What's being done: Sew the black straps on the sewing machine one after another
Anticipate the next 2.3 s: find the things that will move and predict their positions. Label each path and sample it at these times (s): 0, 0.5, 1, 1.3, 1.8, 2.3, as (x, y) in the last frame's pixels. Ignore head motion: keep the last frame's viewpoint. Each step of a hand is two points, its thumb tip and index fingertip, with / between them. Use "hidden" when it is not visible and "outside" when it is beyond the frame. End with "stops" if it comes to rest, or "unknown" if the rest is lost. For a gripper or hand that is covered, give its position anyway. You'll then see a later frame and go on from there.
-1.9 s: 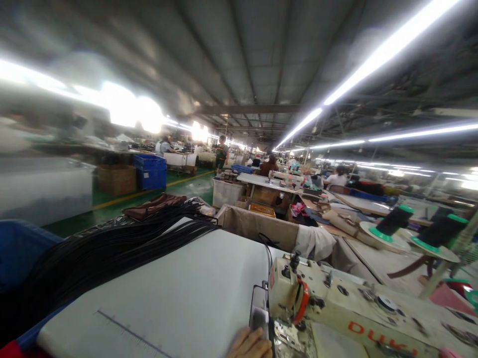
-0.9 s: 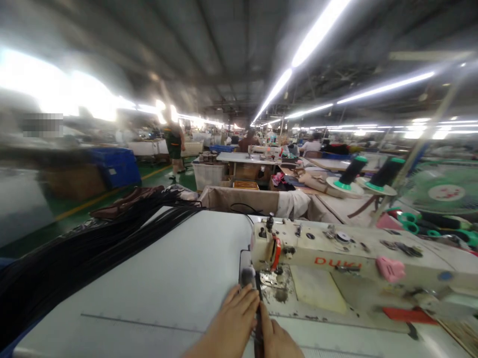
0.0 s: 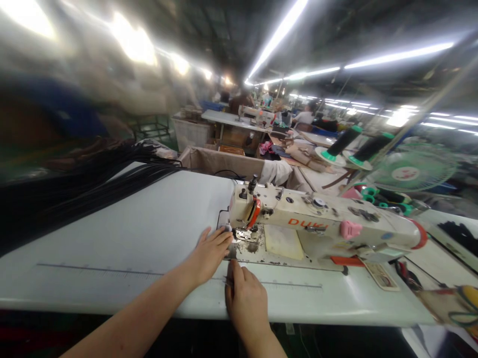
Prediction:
black strap: (226, 173) (224, 173) (225, 173) (221, 180) (204, 182) (197, 192)
left hand: (225, 248)/(235, 238) (228, 227)/(235, 225) (236, 222)/(240, 221) (234, 226)/(239, 221) (223, 230)/(225, 231) (225, 248)/(228, 243)

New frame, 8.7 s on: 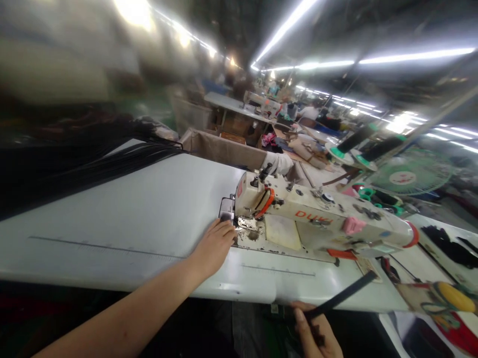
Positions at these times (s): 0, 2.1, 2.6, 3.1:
black strap: hidden hidden (221, 179) (202, 181)
black strap: hidden (235, 243) (237, 235) (237, 229)
small thread snips: hidden (241, 268) (245, 259) (217, 240)

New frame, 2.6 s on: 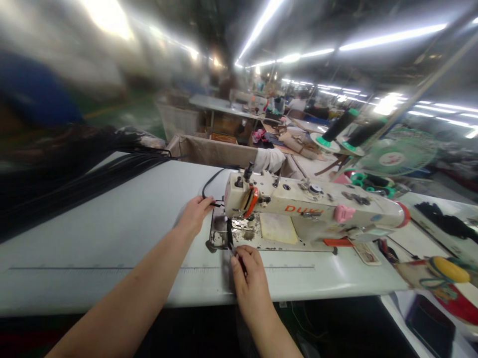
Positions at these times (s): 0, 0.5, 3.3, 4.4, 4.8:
black strap: (209, 182) (188, 187) (82, 193) hidden hidden
black strap: (230, 237) (229, 231) (229, 226) (231, 244) (228, 213)
small thread snips: (239, 261) (209, 245) hidden (245, 261) (242, 263)
left hand: (214, 196)/(212, 201) (186, 221)/(184, 221) (11, 243)/(15, 231) (228, 250)/(231, 234) (221, 251)/(232, 237)
right hand: (235, 257)/(230, 251) (208, 235)/(203, 248) (234, 260)/(230, 238) (240, 255)/(239, 247) (240, 258)/(239, 250)

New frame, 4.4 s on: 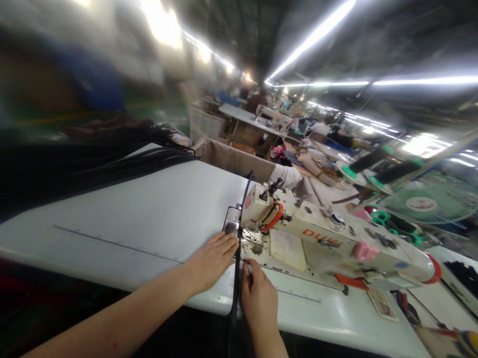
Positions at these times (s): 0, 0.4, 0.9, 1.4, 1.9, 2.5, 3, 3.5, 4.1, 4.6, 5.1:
black strap: (238, 254) (240, 222) (251, 176) (259, 171) (261, 171) (262, 171) (261, 170) (214, 172) (211, 173) (215, 188) (228, 217)
small thread snips: (249, 275) (247, 276) (246, 279) (245, 281) (244, 281) (243, 281) (242, 281) (242, 281) (241, 281) (240, 282) (251, 281)
left hand: (235, 259)/(240, 244) (228, 258)/(241, 247) (226, 257)/(240, 247) (232, 248)/(239, 240) (231, 245)/(240, 238) (246, 221)/(252, 215) (246, 223)/(251, 217) (231, 224)/(238, 223) (229, 225)/(233, 224) (227, 237)/(230, 235) (233, 254)/(237, 252)
right hand: (246, 268)/(246, 260) (246, 271)/(245, 263) (247, 275)/(244, 265) (248, 276)/(244, 265) (247, 276)/(243, 268) (247, 281)/(243, 273) (247, 283)/(243, 272) (246, 279)/(243, 272) (246, 281)/(243, 271) (246, 281)/(242, 273) (251, 276)/(246, 269)

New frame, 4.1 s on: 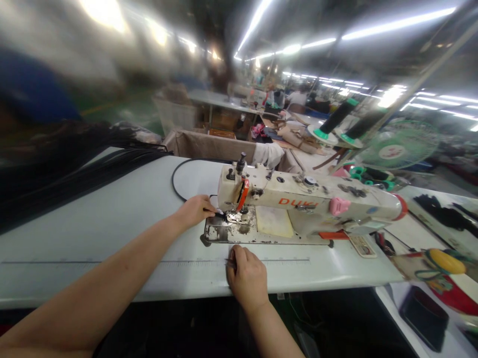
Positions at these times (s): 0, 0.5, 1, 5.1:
black strap: (181, 164) (190, 180) (210, 205) (222, 276)
small thread snips: (232, 262) (232, 262) (241, 259) outside
left hand: (213, 212)/(218, 211) (213, 225)/(216, 222) (222, 239)/(226, 236) (213, 247)/(224, 239)
right hand: (237, 260)/(233, 252) (237, 260)/(232, 254) (240, 254)/(235, 250) (334, 357)/outside

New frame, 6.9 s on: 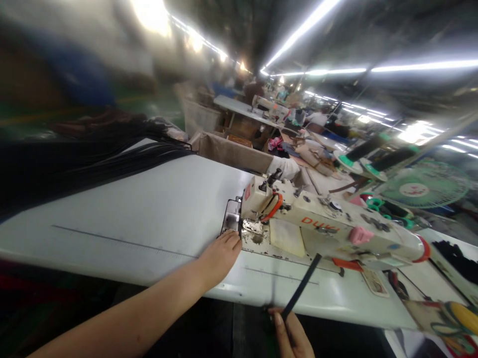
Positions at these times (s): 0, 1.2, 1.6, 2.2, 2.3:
black strap: (297, 293) (242, 257) (240, 245) stops
small thread snips: (272, 314) (249, 296) (245, 279) (245, 273) (245, 271)
right hand: (275, 316)/(270, 310) (246, 289)/(242, 264) (241, 274)/(239, 255) (241, 270)/(239, 253) (242, 270)/(240, 251)

